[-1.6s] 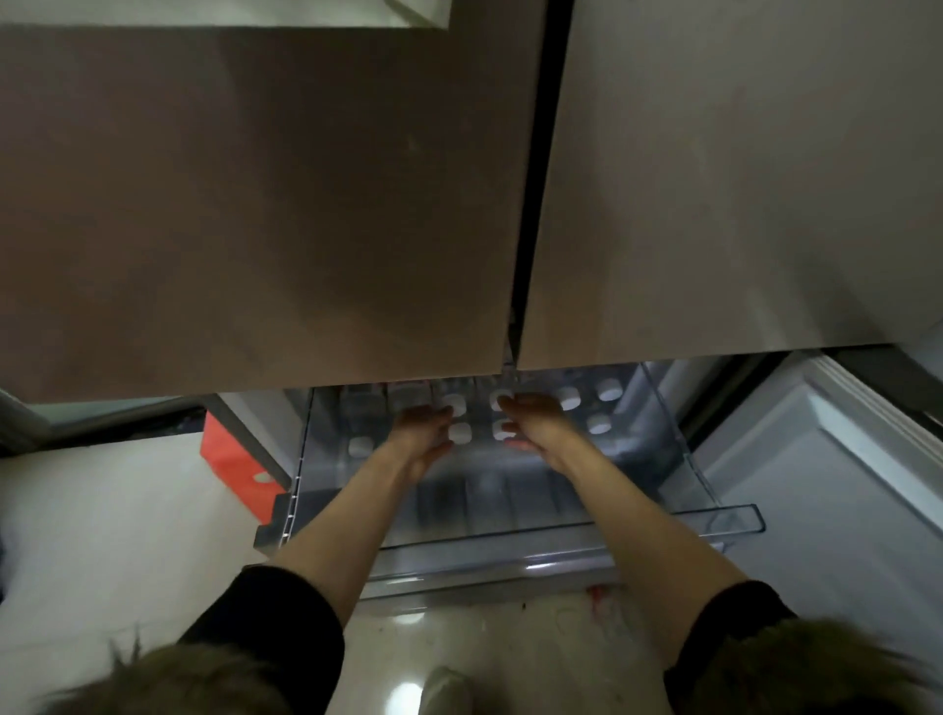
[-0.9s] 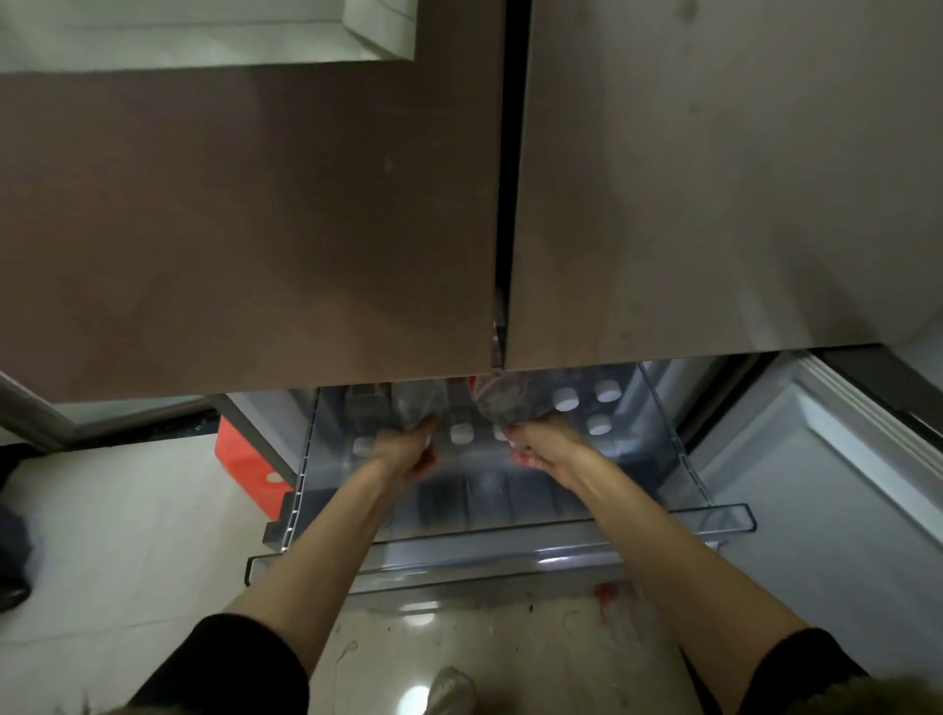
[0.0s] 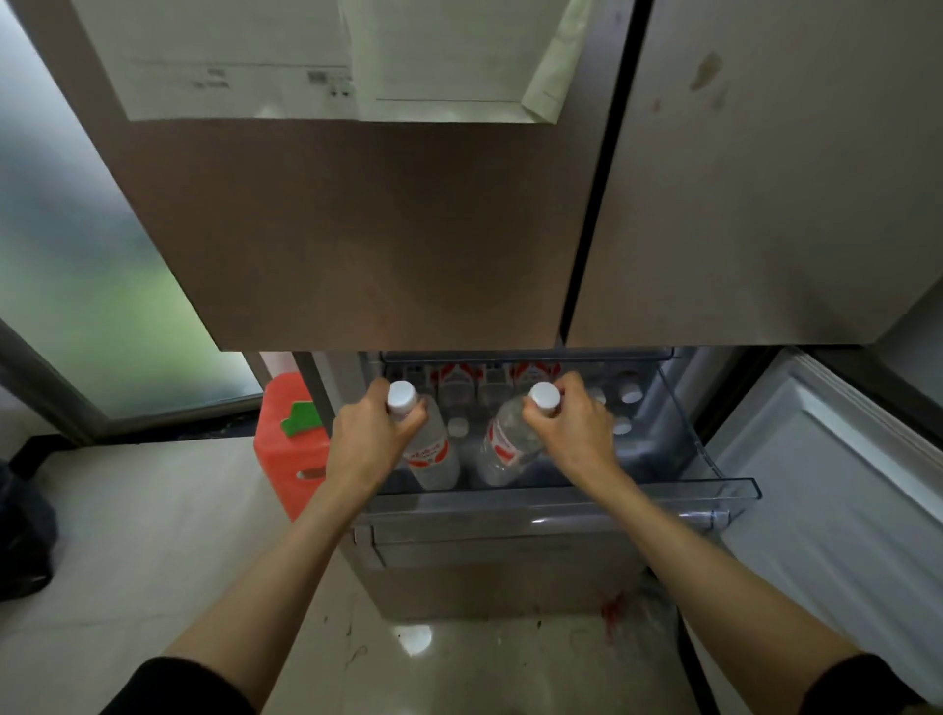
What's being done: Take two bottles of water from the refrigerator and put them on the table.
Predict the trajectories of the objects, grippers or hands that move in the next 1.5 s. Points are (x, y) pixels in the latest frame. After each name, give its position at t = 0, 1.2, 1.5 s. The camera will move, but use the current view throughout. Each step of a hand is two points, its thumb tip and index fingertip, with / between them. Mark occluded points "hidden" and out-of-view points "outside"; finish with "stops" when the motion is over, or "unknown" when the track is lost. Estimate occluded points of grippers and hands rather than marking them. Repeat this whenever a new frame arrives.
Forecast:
clear water bottle with white cap: (424, 438) (420, 432) (402, 428)
clear water bottle with white cap: (514, 435) (485, 433) (487, 428)
left hand: (423, 394)/(395, 401) (439, 439)/(416, 397) (425, 441)/(391, 385)
right hand: (528, 397)/(551, 391) (462, 455)/(476, 416) (459, 455)/(488, 389)

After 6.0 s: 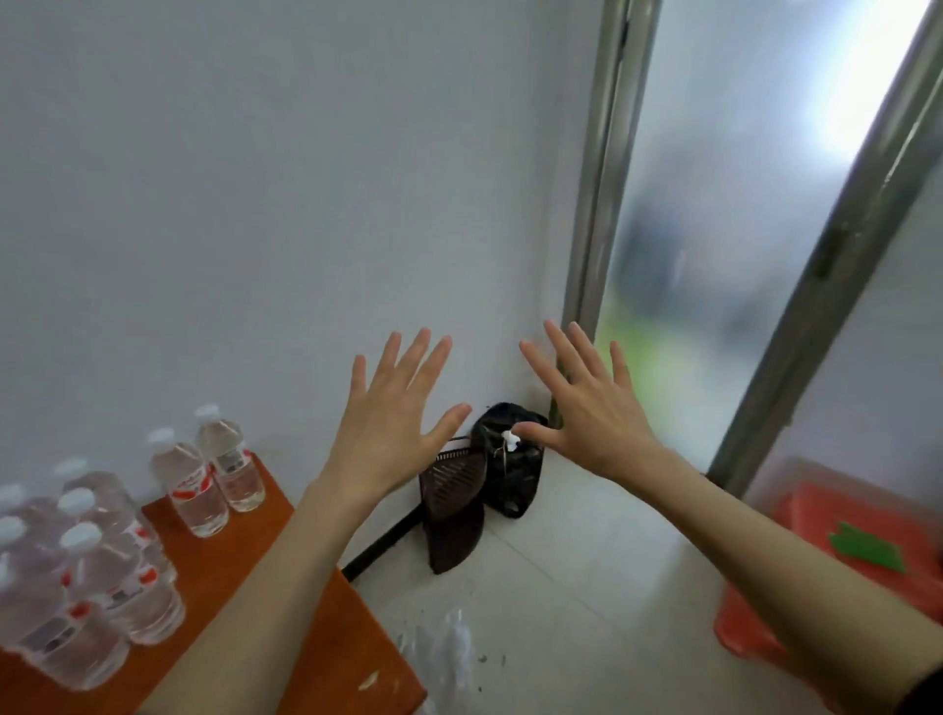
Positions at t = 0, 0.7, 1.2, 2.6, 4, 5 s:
left hand: (466, 405)/(445, 331) outside unknown
right hand: (510, 424)/(523, 331) outside unknown

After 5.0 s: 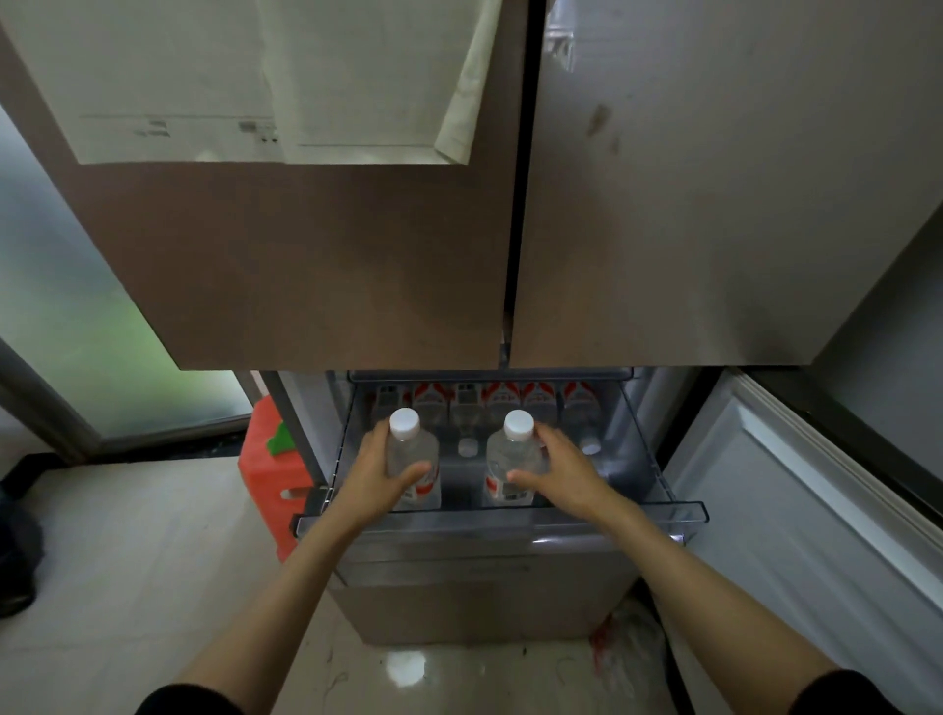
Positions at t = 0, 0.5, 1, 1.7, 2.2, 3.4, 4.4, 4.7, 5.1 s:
clear water bottle with white cap: (413, 461) (411, 465) (412, 463) outside hidden hidden hidden hidden hidden
clear water bottle with white cap: (513, 461) (485, 455) (495, 462) (262, 653) hidden hidden hidden hidden hidden
left hand: (433, 466)/(410, 423) (423, 489)/(412, 425) (422, 487)/(410, 428) outside unknown
right hand: (505, 472)/(514, 423) (469, 475)/(486, 430) (479, 490)/(501, 437) (214, 628)/(243, 478) unknown

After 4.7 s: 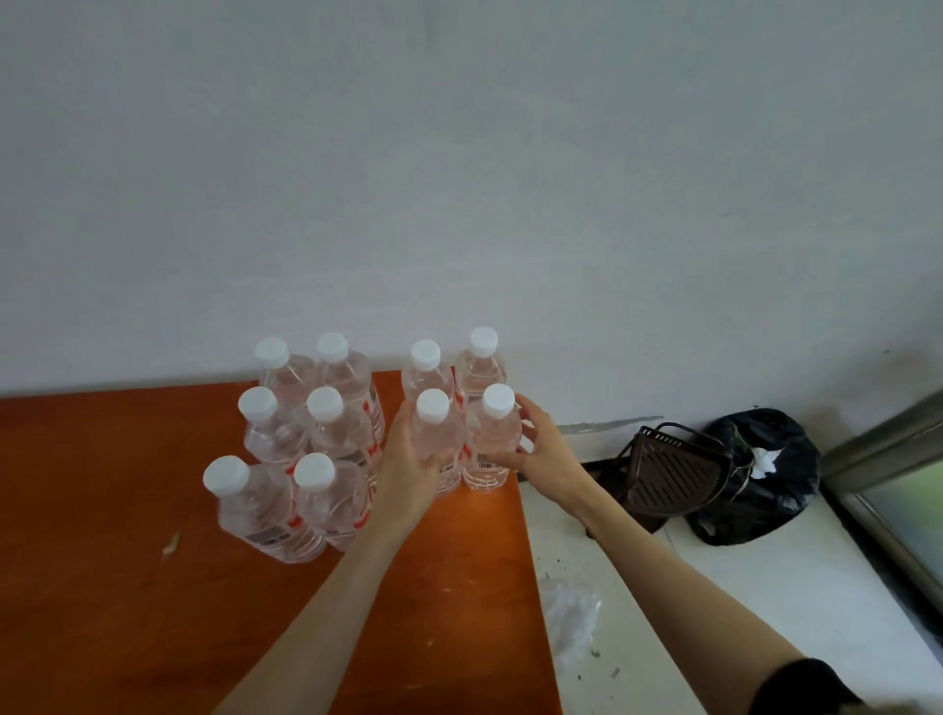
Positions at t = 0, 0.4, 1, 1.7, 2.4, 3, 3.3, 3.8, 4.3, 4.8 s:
left hand: (464, 437)/(428, 383) (482, 490)/(443, 439) outside unknown
right hand: (481, 454)/(504, 392) (522, 481)/(538, 417) outside unknown

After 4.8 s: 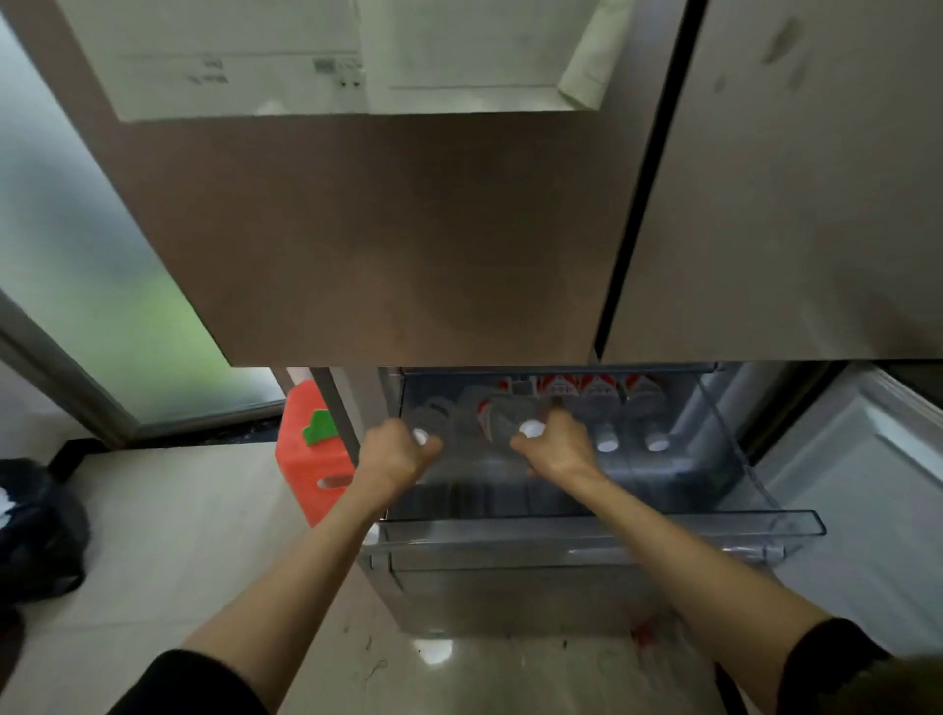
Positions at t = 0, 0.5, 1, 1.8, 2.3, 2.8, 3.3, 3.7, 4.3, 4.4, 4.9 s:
clear water bottle with white cap: (429, 427) (433, 462) (435, 472) (432, 459) (352, 449) outside hidden hidden hidden hidden hidden
clear water bottle with white cap: (505, 420) (502, 459) (503, 452) (514, 451) (477, 439) outside hidden hidden hidden hidden hidden
left hand: (429, 434)/(412, 454) (433, 408)/(415, 428) (436, 442)/(425, 426) (445, 478)/(428, 407) (364, 464)/(287, 369) outside unknown
right hand: (513, 437)/(532, 430) (488, 423)/(518, 410) (491, 468)/(503, 406) (491, 471)/(513, 412) (441, 478)/(474, 365) outside unknown

